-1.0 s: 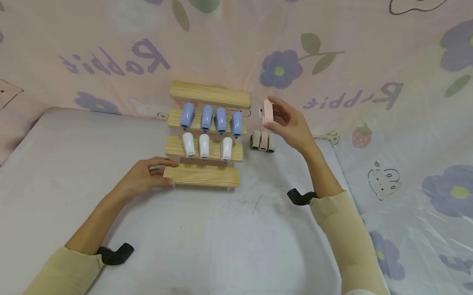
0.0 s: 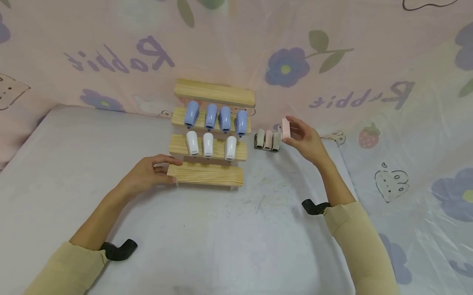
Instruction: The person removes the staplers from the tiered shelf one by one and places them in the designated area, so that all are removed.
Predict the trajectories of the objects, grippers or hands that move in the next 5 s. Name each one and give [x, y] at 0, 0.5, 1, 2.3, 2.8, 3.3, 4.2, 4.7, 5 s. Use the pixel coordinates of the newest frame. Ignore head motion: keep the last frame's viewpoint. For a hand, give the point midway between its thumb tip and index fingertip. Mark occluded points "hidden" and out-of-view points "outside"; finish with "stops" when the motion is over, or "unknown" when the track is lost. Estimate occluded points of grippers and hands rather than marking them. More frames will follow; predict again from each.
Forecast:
pink stapler: [285, 129] [289, 135] [289, 140] [284, 142] stops
right hand: [288, 128] [292, 134] [292, 139] [286, 141] [290, 138] [285, 134] [270, 127] [258, 124] [251, 123]

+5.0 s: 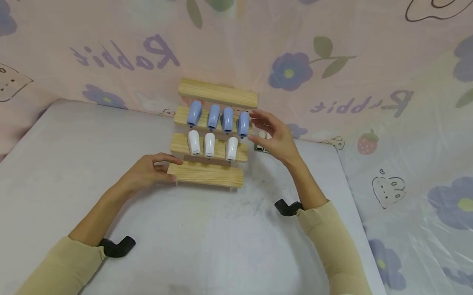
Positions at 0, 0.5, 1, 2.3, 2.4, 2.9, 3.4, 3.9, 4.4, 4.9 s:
blue stapler: [244, 123] [243, 123] [243, 123] [265, 136] [266, 137] [267, 144] [265, 150] [263, 155] stops
right hand: [254, 124] [248, 124] [245, 124] [268, 135] [268, 138] [270, 144] [267, 151] [265, 154] [262, 156] [262, 157]

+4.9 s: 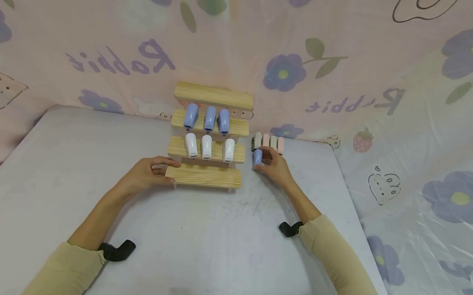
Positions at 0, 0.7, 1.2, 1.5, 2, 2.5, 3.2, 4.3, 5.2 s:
blue stapler: [224, 120] [224, 120] [224, 120] [224, 120] [224, 120] [224, 120] [224, 120] [237, 122] [254, 127]
right hand: [259, 158] [268, 148] [267, 142] [261, 140] [251, 132] [239, 126] [228, 121] [239, 123] [258, 128]

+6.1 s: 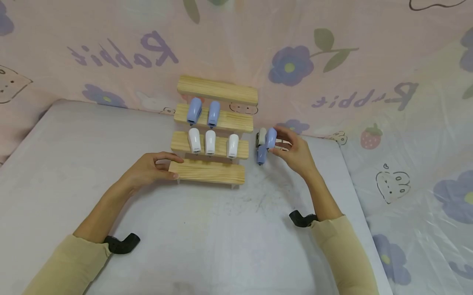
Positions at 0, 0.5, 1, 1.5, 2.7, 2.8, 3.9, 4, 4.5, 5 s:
blue stapler: [271, 138] [273, 147] [272, 153] [270, 155] [268, 160] stops
right hand: [275, 139] [278, 148] [276, 153] [273, 155] [278, 151] [279, 148] [268, 135] [264, 133] [252, 124] [237, 118]

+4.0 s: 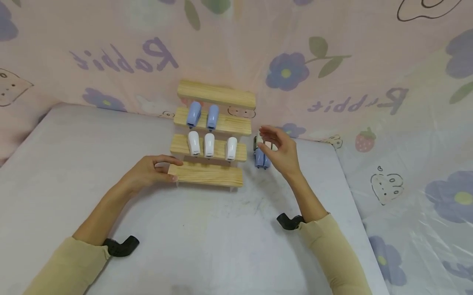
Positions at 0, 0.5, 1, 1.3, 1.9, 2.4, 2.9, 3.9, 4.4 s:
blue stapler: [213, 116] [213, 116] [213, 116] [213, 116] [212, 116] [213, 116] [219, 117] [244, 121] [253, 126]
right hand: [262, 136] [250, 127] [236, 122] [229, 119] [216, 115] [213, 115] [219, 116] [247, 120] [257, 125]

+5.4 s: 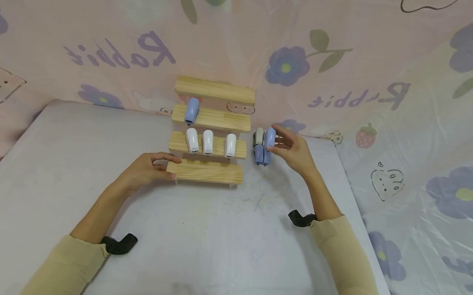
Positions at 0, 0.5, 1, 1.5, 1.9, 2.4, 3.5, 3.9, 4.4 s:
blue stapler: [270, 138] [277, 143] [279, 150] [277, 155] [275, 156] [276, 156] [274, 160] stops
right hand: [273, 138] [280, 144] [282, 149] [280, 155] [279, 155] [279, 156] [280, 147] [271, 142] [260, 133]

